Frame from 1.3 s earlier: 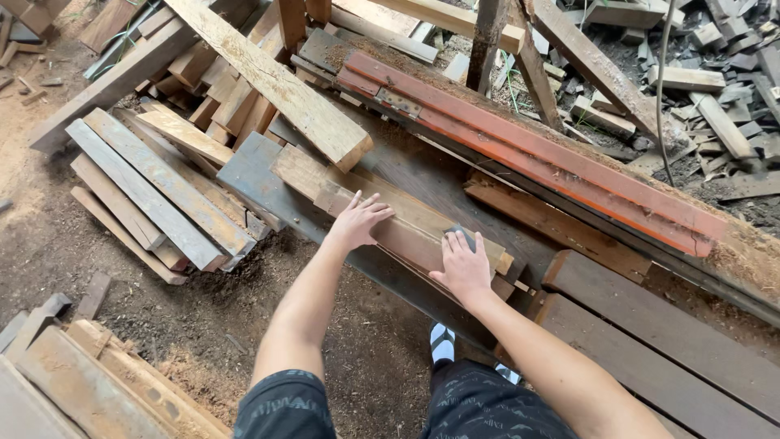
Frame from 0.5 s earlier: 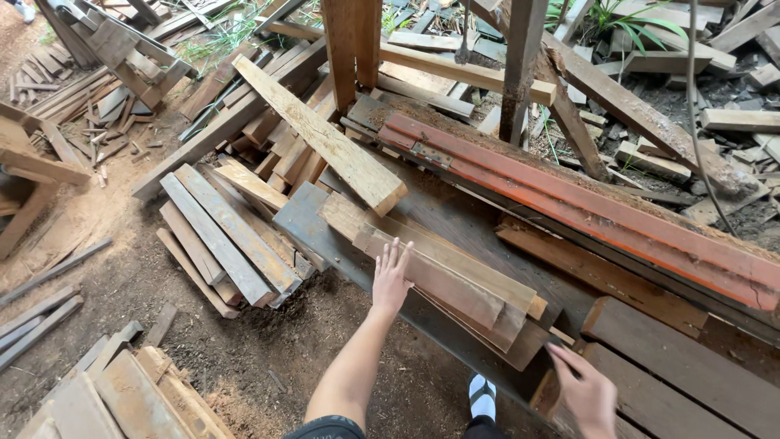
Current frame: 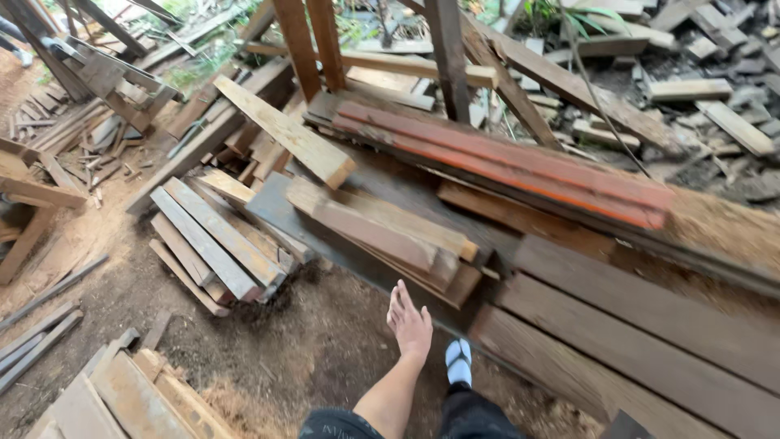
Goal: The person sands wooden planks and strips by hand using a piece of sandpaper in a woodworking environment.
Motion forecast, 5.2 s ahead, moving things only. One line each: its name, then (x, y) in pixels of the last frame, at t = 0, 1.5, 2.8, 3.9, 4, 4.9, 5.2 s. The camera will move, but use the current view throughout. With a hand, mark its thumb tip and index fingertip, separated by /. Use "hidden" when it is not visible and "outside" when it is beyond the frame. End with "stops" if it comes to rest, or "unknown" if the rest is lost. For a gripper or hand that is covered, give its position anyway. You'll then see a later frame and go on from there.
left hand: (424, 308)/(397, 282) outside outside outside outside outside outside

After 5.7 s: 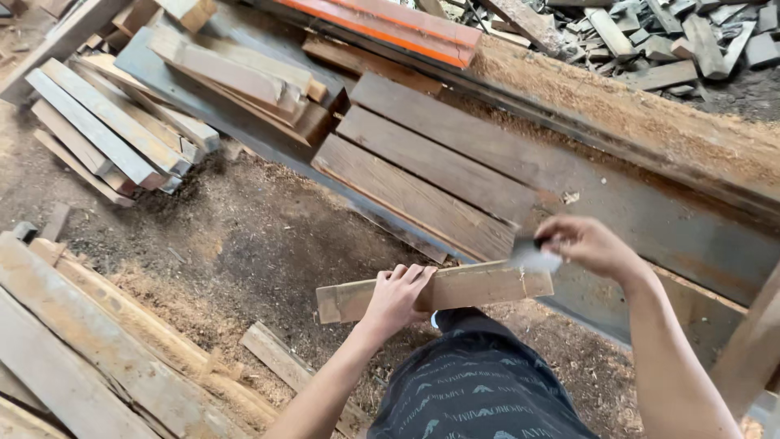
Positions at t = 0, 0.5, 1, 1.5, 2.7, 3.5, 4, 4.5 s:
dark square of sandpaper: (534, 252) (537, 195) (466, 205) (452, 204) (492, 204) (498, 206) (495, 204) (463, 194)
short brown plank with notched ends: (434, 290) (417, 219) (400, 185) (409, 183) (424, 183) stops
left hand: (426, 319)/(432, 267) (407, 240)/(419, 197) (396, 203)/(419, 172) (393, 195)/(423, 171) (409, 197)/(438, 169) stops
right hand: (553, 233)/(548, 221) (547, 197)/(561, 188) (463, 215)/(491, 206) (446, 222)/(452, 208) (482, 220)/(483, 194) (482, 225)/(482, 200) (476, 222)/(481, 200) (461, 218)/(462, 192)

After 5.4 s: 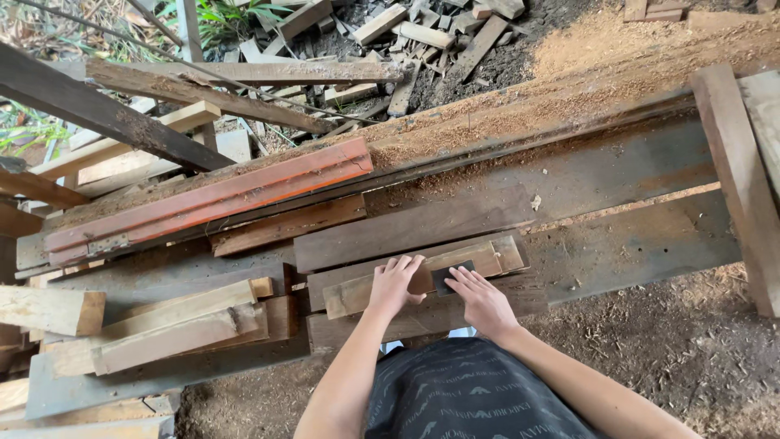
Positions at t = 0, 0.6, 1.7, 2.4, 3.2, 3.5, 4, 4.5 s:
dark square of sandpaper: (453, 277) (470, 257) (412, 269) (486, 240) (429, 277) (466, 246) (476, 250) (454, 250)
left hand: (420, 300)/(421, 258) (421, 293)/(419, 251) (396, 291)/(395, 251) stops
right hand: (469, 297)/(448, 277) (474, 278)/(461, 255) (436, 280)/(417, 261) (484, 261)/(469, 239) (453, 287)/(432, 270) (469, 264)/(458, 245) (480, 267)/(469, 248) (458, 266)/(444, 248)

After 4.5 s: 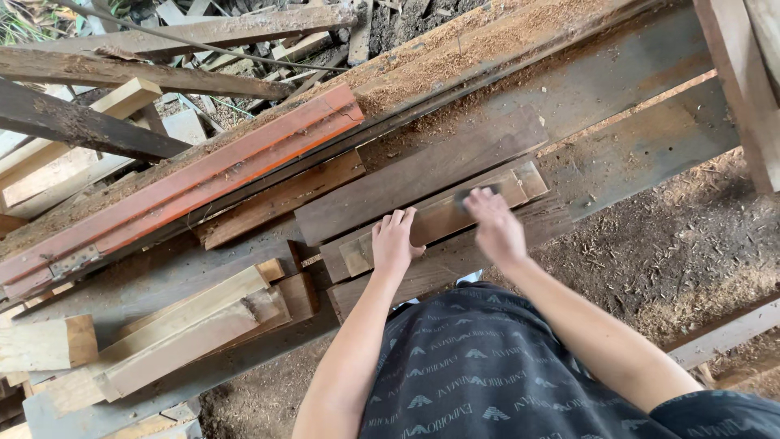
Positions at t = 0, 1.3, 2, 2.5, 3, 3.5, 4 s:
dark square of sandpaper: (478, 199) (427, 225) (444, 204) (428, 213) (387, 241) (386, 241) (391, 244)
left hand: (420, 251)/(413, 210) (392, 260)/(376, 222) (391, 259)/(374, 222) (382, 265)/(364, 229) stops
right hand: (485, 214)/(467, 198) (441, 245)/(415, 231) (449, 221)/(433, 205) (435, 233)/(417, 214) (404, 253)/(384, 236) (405, 253)/(384, 238) (413, 255)/(388, 243)

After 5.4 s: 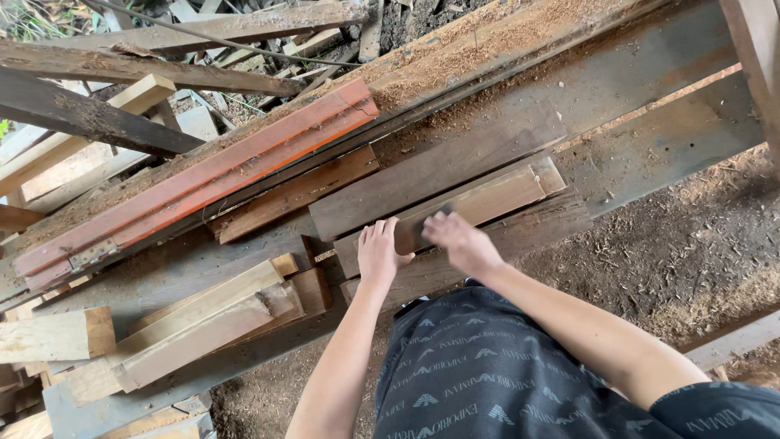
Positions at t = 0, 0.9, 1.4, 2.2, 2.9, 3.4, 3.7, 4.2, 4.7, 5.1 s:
dark square of sandpaper: (436, 222) (487, 192) (496, 191) (529, 185) (566, 158) (561, 161) (548, 173) (543, 151) (557, 160) (560, 154)
left hand: (410, 257)/(396, 220) (428, 247)/(418, 208) (458, 240)/(440, 192) (455, 234)/(446, 195) stops
right hand: (457, 237)/(432, 227) (497, 207)/(476, 195) (510, 203)/(490, 189) (529, 202)/(510, 191) (581, 154)/(578, 150) (562, 156)/(563, 153) (556, 159)/(558, 156) (553, 145)/(557, 141) (558, 155)/(560, 153) (559, 153)/(563, 151)

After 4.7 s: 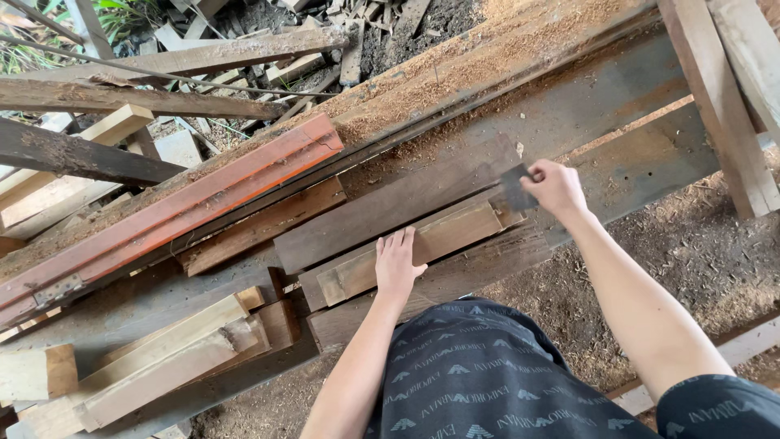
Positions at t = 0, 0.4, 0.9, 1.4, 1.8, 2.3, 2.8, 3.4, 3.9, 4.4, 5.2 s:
dark square of sandpaper: (519, 188) (522, 182) (508, 198) (516, 179) (544, 173) (527, 176) (526, 187) (493, 197) (473, 230) (453, 244) (461, 227)
left hand: (424, 267)/(411, 228) (424, 266)/(410, 227) (423, 266)/(410, 227) (422, 266)/(409, 227) (423, 267)/(409, 228) (423, 265)/(409, 226) (456, 267)/(433, 214) (472, 244)/(461, 204) (458, 256)/(439, 209) (437, 261)/(429, 220) (437, 262)/(425, 222)
right hand: (519, 183)/(522, 181) (521, 181)/(525, 178) (519, 185)/(522, 182) (505, 188)/(508, 185) (533, 184)/(538, 183) (531, 177)/(535, 177) (531, 190)/(533, 187) (500, 216)/(489, 200) (487, 244)/(466, 231) (466, 259)/(445, 245) (472, 242)/(454, 223)

